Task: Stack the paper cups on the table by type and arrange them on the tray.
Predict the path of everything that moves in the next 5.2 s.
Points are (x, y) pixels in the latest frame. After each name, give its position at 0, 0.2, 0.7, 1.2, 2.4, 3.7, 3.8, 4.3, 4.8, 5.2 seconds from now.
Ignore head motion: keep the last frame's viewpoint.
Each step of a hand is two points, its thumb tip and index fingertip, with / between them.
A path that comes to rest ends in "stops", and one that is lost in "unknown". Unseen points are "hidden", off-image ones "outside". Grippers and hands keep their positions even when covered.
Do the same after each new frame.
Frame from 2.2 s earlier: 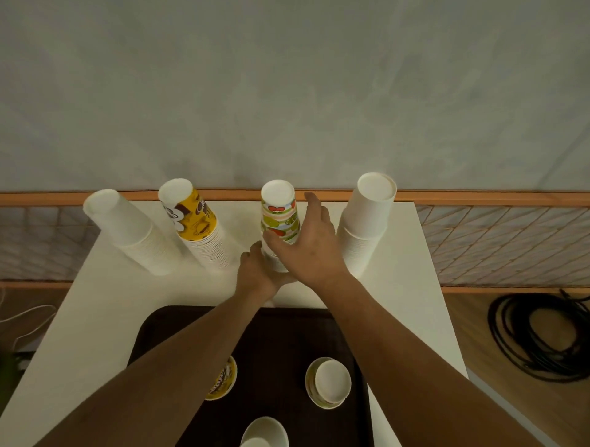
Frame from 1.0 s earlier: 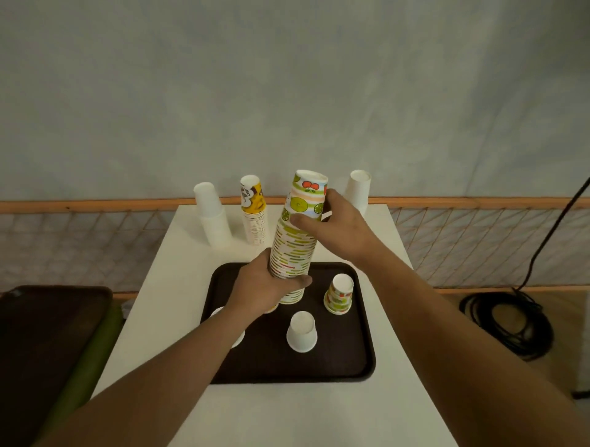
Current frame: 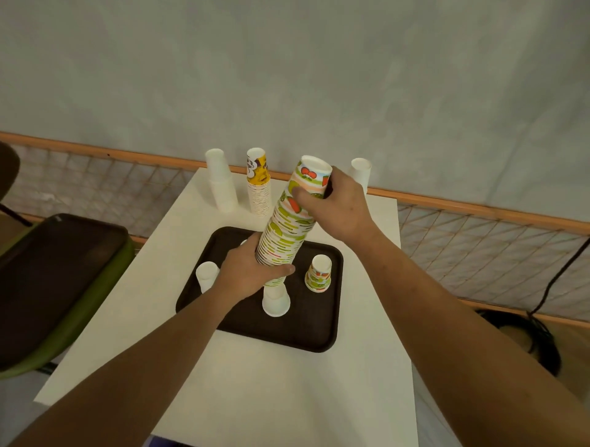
stack of fruit-print paper cups: (290, 221) (286, 215) (266, 220) (259, 219) (283, 227) (278, 233) (278, 232) (276, 233) (287, 234) (296, 233)
left hand: (294, 267)/(275, 238) (289, 263)/(269, 236) (277, 253)/(262, 231) (274, 249)/(258, 227) (295, 263)/(278, 238) (290, 259)/(272, 236) (291, 259)/(272, 236) (289, 259)/(272, 239) (300, 261)/(284, 240) (305, 266)/(289, 246)
right hand: (293, 187)/(307, 175) (293, 177)/(307, 166) (353, 161)/(353, 165) (338, 238)/(351, 237) (279, 212)/(293, 199) (357, 215)/(364, 216) (353, 225)/(362, 227) (309, 268)/(330, 252) (292, 226)/(303, 210) (289, 230)/(301, 217)

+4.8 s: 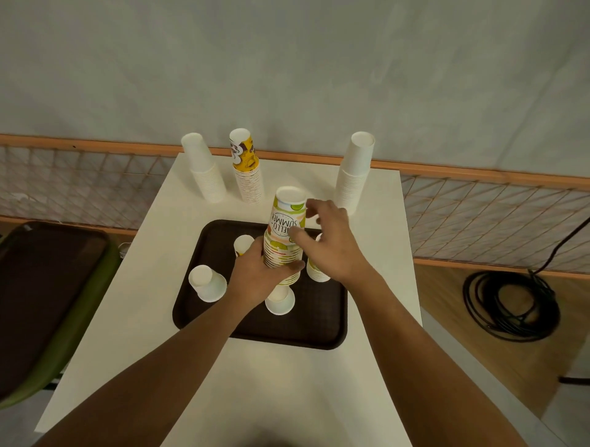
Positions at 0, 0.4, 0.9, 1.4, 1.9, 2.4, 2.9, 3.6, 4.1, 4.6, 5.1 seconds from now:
stack of fruit-print paper cups: (285, 234) (295, 234) (295, 238) (279, 239) (279, 238) (291, 237) (295, 235) (290, 242) (291, 237) (291, 238) (298, 234)
right hand: (291, 228)/(301, 204) (287, 232)/(299, 213) (306, 211)/(316, 201) (355, 218)/(362, 215) (312, 257)/(331, 240) (295, 227)/(307, 203) (285, 226)/(300, 207) (355, 194)/(364, 192) (313, 245)/(332, 231) (332, 243)/(350, 216) (288, 234)/(303, 214)

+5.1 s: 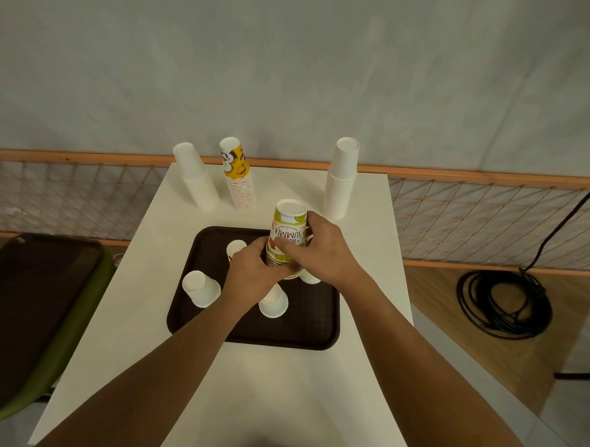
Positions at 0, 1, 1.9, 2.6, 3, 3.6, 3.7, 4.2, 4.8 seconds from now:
stack of fruit-print paper cups: (288, 236) (324, 223) (312, 254) stops
stack of large white paper cups: (340, 179) (340, 179) (340, 179) (340, 179) (338, 174) (334, 162) (332, 153) (303, 131) (251, 258)
left hand: (299, 263)/(282, 240) (277, 231)/(277, 219) (313, 177)/(308, 172) (323, 193)/(316, 181) (340, 211)/(333, 197) (330, 204)/(326, 192) (333, 196)/(323, 183) (313, 196)/(283, 168) (283, 325)/(251, 289)
right hand: (276, 236)/(292, 217) (308, 227)/(327, 212) (352, 227)/(359, 198) (343, 167)/(370, 145) (330, 175)/(351, 154) (328, 163)/(348, 138) (326, 155)/(348, 127) (297, 128)/(318, 98) (227, 233)/(248, 195)

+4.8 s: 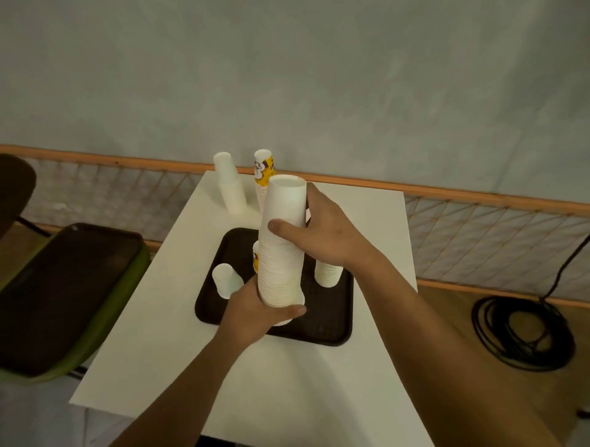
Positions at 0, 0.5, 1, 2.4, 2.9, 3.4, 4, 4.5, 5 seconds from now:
stack of large white paper cups: (282, 245) (262, 251) (263, 244) (264, 259) (243, 260) (245, 266) (249, 262) (259, 255) (260, 253)
left hand: (304, 308)/(276, 277) (274, 308)/(254, 280) (272, 297)/(250, 262) (268, 304)/(248, 270) (254, 306)/(230, 274) (257, 310)/(235, 279) (263, 307)/(239, 276) (273, 300)/(251, 272) (270, 301)/(249, 272)
right hand: (269, 219)/(285, 191) (248, 227)/(267, 205) (251, 215)/(270, 195) (352, 221)/(350, 225) (305, 270)/(328, 263) (280, 294)/(304, 277) (289, 276)/(304, 255) (246, 239)/(262, 220) (245, 234)/(266, 214)

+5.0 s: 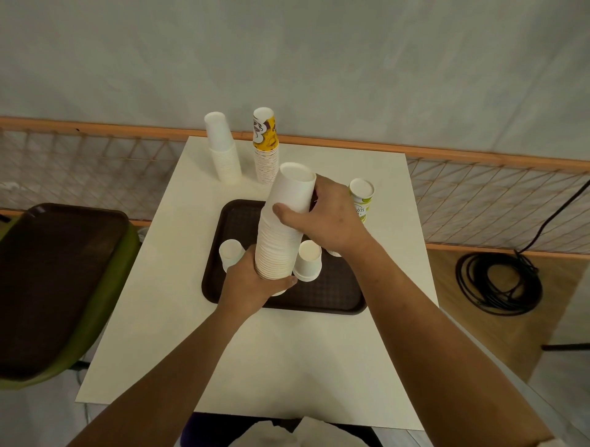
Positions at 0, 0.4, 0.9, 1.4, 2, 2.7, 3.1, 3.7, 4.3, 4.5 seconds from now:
stack of large white paper cups: (284, 226) (280, 242) (266, 235) (260, 240) (266, 239) (286, 245) (284, 260) (275, 251) stops
left hand: (297, 277)/(267, 248) (296, 278)/(269, 246) (286, 272)/(257, 244) (277, 278)/(247, 246) (285, 278)/(254, 247) (300, 288)/(272, 254) (299, 289)/(271, 255) (295, 286)/(266, 254) stops
right hand: (274, 204)/(291, 181) (298, 180)/(317, 163) (353, 206)/(358, 209) (298, 259)/(324, 239) (325, 247)/(340, 224) (278, 234)/(299, 212) (305, 207)/(324, 198) (331, 223)/(349, 220) (302, 264)/(322, 235) (322, 255)/(331, 228)

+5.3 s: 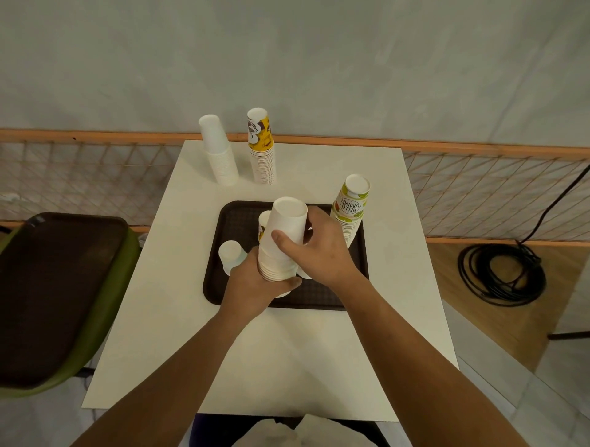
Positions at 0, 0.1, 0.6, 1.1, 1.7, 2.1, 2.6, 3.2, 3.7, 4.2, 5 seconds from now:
stack of large white paper cups: (282, 242) (283, 245) (279, 253) (278, 252) (276, 249) (286, 241) (283, 254) (273, 242) (278, 239) (288, 243) (317, 202)
left hand: (302, 278)/(273, 247) (301, 279)/(273, 250) (299, 284)/(272, 256) (299, 280)/(271, 252) (298, 278)/(269, 250) (304, 274)/(276, 240) (304, 276)/(278, 252) (294, 270)/(266, 239) (299, 268)/(271, 237) (308, 278)/(273, 227) (280, 289)/(269, 268)
right hand: (273, 230)/(291, 209) (277, 225)/(296, 205) (341, 187)/(338, 190) (322, 214)/(339, 206) (310, 241)/(328, 212) (270, 242)/(287, 217) (298, 205)/(313, 207) (297, 235)/(319, 218) (300, 240)/(318, 207) (273, 251)/(292, 227) (301, 213)/(325, 186)

